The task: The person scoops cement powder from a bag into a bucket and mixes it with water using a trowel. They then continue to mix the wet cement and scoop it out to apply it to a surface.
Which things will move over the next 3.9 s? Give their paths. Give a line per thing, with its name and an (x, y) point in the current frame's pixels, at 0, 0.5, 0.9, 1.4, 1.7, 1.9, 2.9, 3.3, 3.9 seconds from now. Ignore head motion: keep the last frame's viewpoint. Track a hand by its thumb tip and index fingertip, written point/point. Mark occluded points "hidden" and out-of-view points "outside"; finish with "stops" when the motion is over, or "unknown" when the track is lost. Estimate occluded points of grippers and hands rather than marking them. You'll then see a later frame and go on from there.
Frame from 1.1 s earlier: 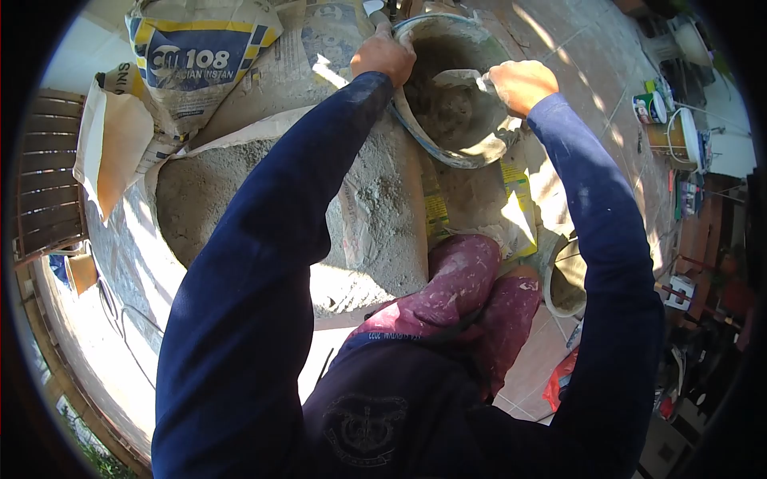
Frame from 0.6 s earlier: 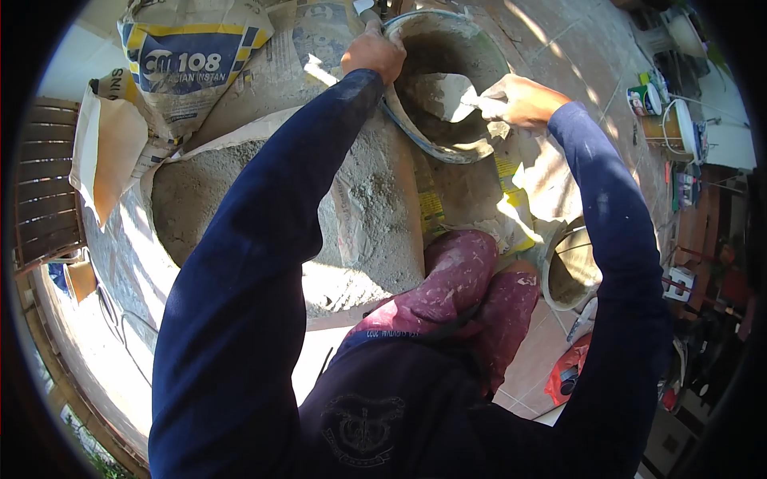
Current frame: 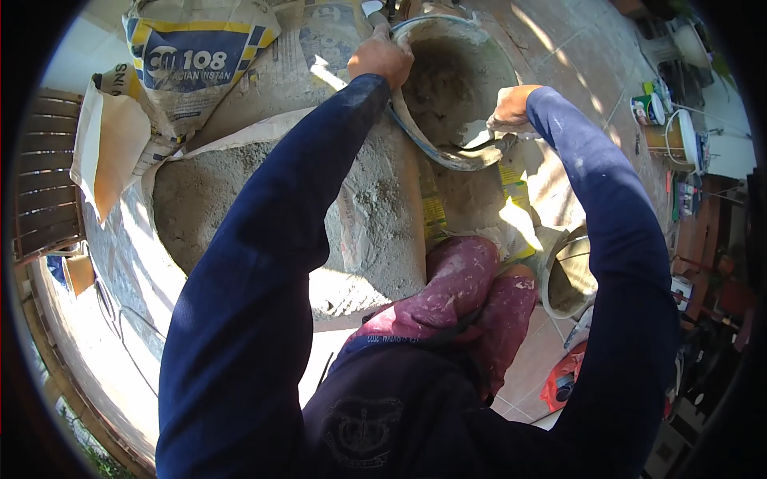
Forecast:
metal trowel with wooden handle: (484, 139) (533, 200) (526, 151) (559, 270) (567, 277) (555, 279) (574, 282) (577, 284) (588, 312)
left hand: (405, 35)/(384, 33) (405, 40)/(385, 37) (406, 40)/(384, 32) (404, 41)/(378, 24) (592, 62)/(582, 52) unknown
right hand: (498, 118)/(508, 112) (556, 217)/(556, 223) (527, 211)/(533, 207) (531, 304)/(551, 286) (530, 316)/(545, 295) (529, 309)/(543, 288) (541, 312)/(554, 293) (546, 308)/(558, 293) (574, 298)/(570, 293)

